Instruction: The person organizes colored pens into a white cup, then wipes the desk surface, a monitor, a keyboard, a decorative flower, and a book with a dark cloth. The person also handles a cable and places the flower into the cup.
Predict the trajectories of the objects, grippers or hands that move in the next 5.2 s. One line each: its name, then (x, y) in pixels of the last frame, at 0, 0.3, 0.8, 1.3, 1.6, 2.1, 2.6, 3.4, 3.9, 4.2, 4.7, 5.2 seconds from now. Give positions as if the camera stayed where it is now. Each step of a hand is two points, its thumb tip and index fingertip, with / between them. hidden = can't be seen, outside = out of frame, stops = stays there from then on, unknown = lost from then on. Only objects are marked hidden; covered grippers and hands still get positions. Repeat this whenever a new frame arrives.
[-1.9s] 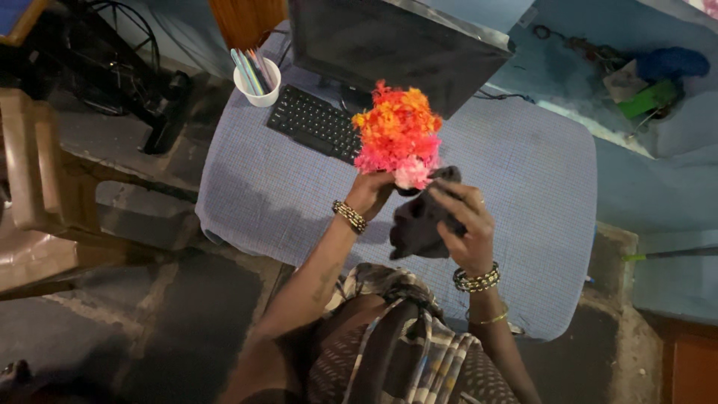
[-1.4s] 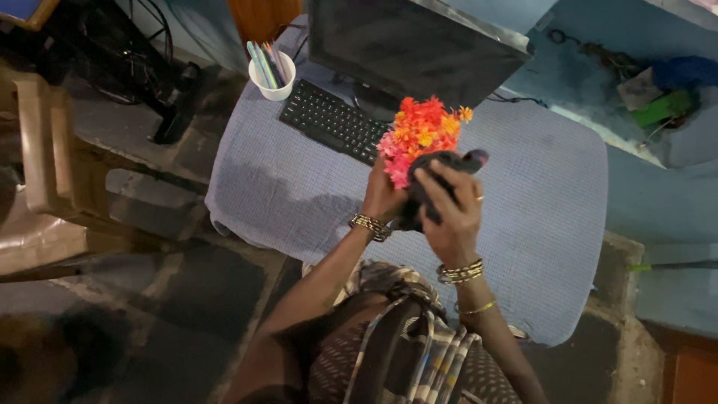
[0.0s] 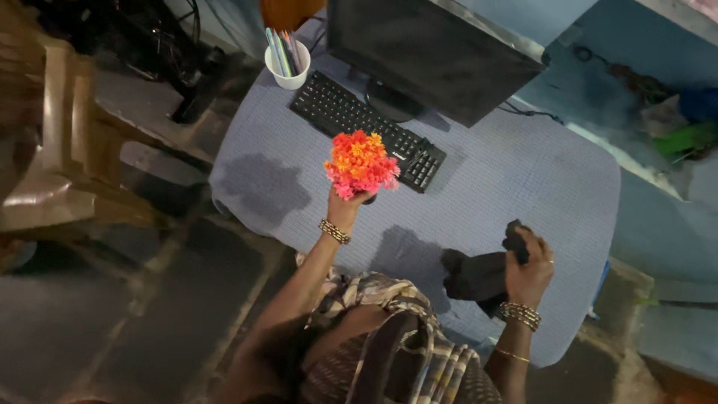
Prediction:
orange and pink artificial flower pot: (360, 166) (358, 167) (303, 149) (272, 115) (269, 109) (272, 111) (271, 117) (277, 105) stops
dark cloth: (482, 273) (457, 271) (453, 260) (444, 263) (444, 263) (442, 260) (442, 260) (457, 262) (526, 295) (522, 285) (476, 255) (469, 256)
left hand: (373, 191)/(363, 173) (375, 190)/(351, 172) (323, 167)/(294, 154) (289, 134)/(266, 121) (286, 129)/(263, 112) (287, 132)/(263, 112) (291, 138)/(265, 113) (348, 214)/(334, 187) (393, 239)/(394, 213) (378, 239)/(380, 233) (332, 208)/(330, 199) (343, 201)/(340, 201)
right hand: (510, 251)/(520, 229) (468, 251)/(469, 229) (418, 239)/(424, 221) (397, 244)/(411, 226) (395, 245)/(415, 227) (397, 243)/(411, 224) (396, 243)/(411, 224) (462, 247)/(471, 242) (582, 302)/(567, 295) (563, 275)/(572, 271) (470, 266)/(488, 248) (480, 256)/(494, 260)

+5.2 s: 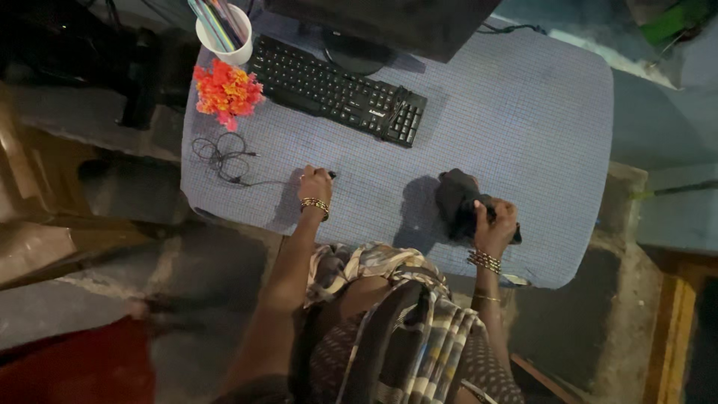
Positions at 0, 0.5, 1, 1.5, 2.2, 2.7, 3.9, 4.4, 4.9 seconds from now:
dark cloth: (467, 206) (434, 202) (425, 222) (448, 224) (450, 229) (453, 227) (512, 228) (491, 230) (511, 231)
black earphone cable: (231, 160) (266, 181) (314, 187) (327, 192) (333, 191) (341, 196) (371, 196) (396, 173) (449, 196)
left hand: (328, 177)/(325, 177) (384, 189)/(386, 189) (417, 211)/(416, 200) (437, 203)/(438, 196) (428, 192)/(433, 190) (442, 208)/(446, 203) (358, 210)/(357, 202) (385, 178)/(388, 178) (441, 200)/(442, 199)
right hand: (478, 204)/(492, 205) (460, 196)/(455, 190) (429, 217)/(435, 191) (450, 215)/(453, 197) (461, 210)/(460, 205) (452, 215)/(456, 204) (553, 207)/(548, 200) (488, 220)/(508, 199) (457, 199)/(457, 200)

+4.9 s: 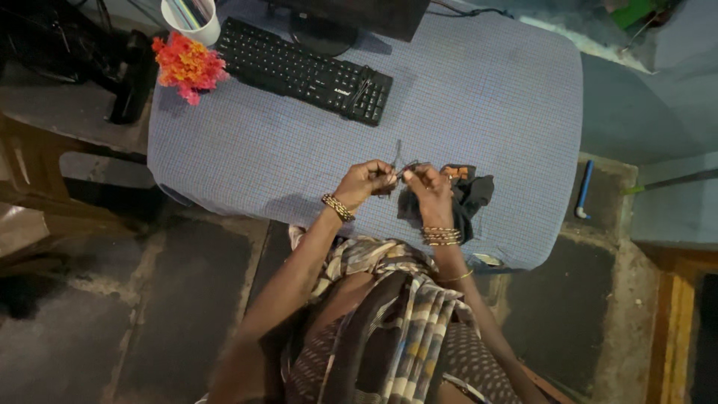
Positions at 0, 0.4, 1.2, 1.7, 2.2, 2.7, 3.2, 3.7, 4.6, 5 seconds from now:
black earphone cable: (398, 171) (403, 152) (401, 153) (378, 165) (343, 141) (371, 173) (352, 160) (318, 116) (392, 150) (391, 171)
left hand: (391, 175)/(393, 174) (344, 140)/(346, 143) (196, 55)/(209, 55) (399, 109)/(403, 124) outside (290, 66)/(289, 63) (363, 141)/(358, 147) (254, 42)/(261, 45) (397, 149)/(399, 158) (393, 143)/(398, 150)
right hand: (407, 174)/(408, 175) (469, 166)/(464, 169) (483, 193)/(472, 193) (369, 173)/(381, 153) (414, 188)/(406, 191) (396, 174)/(396, 173) (383, 174)/(384, 178) (429, 191)/(424, 190) (452, 190)/(455, 185) (471, 193)/(477, 192)

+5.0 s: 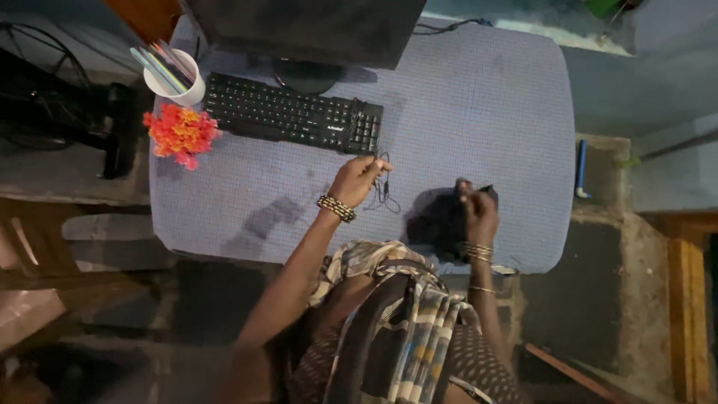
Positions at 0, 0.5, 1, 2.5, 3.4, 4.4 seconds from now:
dark cloth: (451, 219) (418, 191) (417, 211) (414, 224) (438, 193) (400, 228)
black earphone cable: (384, 189) (387, 148) (402, 157) (408, 203) hidden (404, 179)
left hand: (381, 162)/(387, 167) (408, 154)/(423, 150) (422, 165)/(433, 164) (410, 215)/(413, 204) (417, 198)/(402, 207) (404, 159)/(395, 171)
right hand: (466, 196)/(472, 194) (435, 184)/(432, 170) (418, 197)/(422, 176) (423, 221)/(422, 203) (458, 187)/(456, 165) (411, 217)/(411, 202)

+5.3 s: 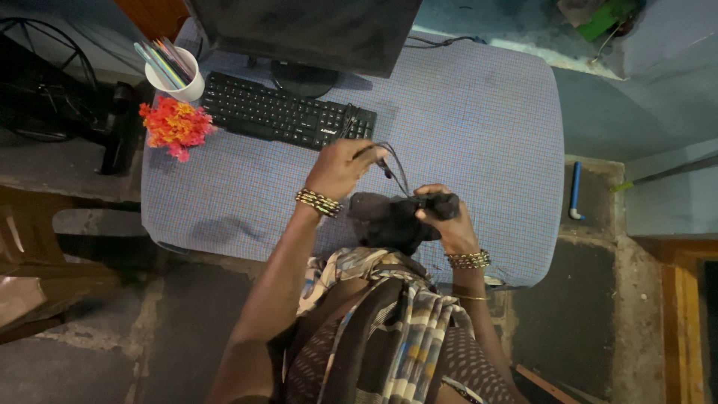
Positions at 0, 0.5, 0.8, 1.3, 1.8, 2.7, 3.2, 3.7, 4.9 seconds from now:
dark cloth: (399, 218) (419, 221) (423, 189) (397, 215) (406, 214) (386, 217) (386, 212) stops
black earphone cable: (392, 165) (359, 146) (393, 199) (392, 186) (344, 162) (284, 106) (297, 81) hidden (316, 97)
left hand: (385, 150)/(377, 164) (356, 136)/(343, 157) (399, 184)/(390, 185) (403, 188)/(392, 191) (346, 152)/(337, 157) (265, 92)/(271, 78) (300, 2)/outside unknown
right hand: (415, 217)/(420, 196) (458, 196)/(459, 192) (434, 197)/(446, 160) (400, 215)/(401, 194) (424, 210)/(427, 196) (388, 206)/(400, 194) (371, 223)/(384, 214) (366, 227)/(380, 217) (376, 215)/(385, 196)

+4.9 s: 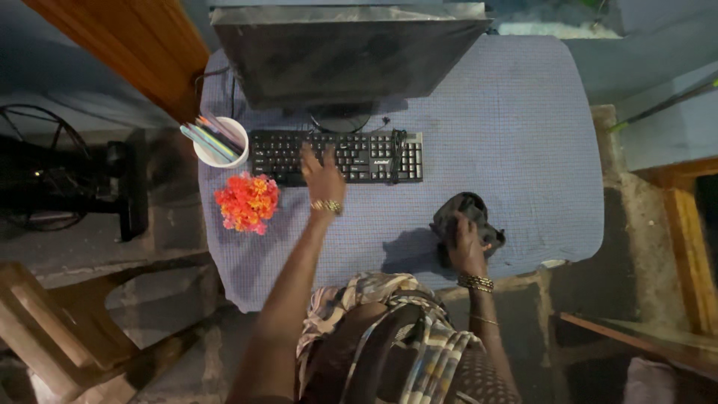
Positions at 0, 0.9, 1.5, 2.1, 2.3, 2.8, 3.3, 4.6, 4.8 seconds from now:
dark cloth: (464, 227) (463, 224) (535, 243) (574, 224) (584, 242) (594, 238) (600, 230) (583, 213) (580, 214)
left hand: (332, 171)/(329, 146) (443, 219)/(444, 198) (509, 252)/(507, 215) (548, 236)/(567, 204) (587, 257)/(599, 216) (564, 243)/(565, 217) (565, 230)/(564, 218) outside outside
right hand: (451, 234)/(456, 214) (489, 219)/(492, 207) (564, 239)/(562, 225) (589, 261)/(617, 206) (570, 260)/(598, 208) (593, 230)/(614, 209) (606, 217)/(629, 204) (560, 200)/(581, 174) (559, 200)/(577, 175)

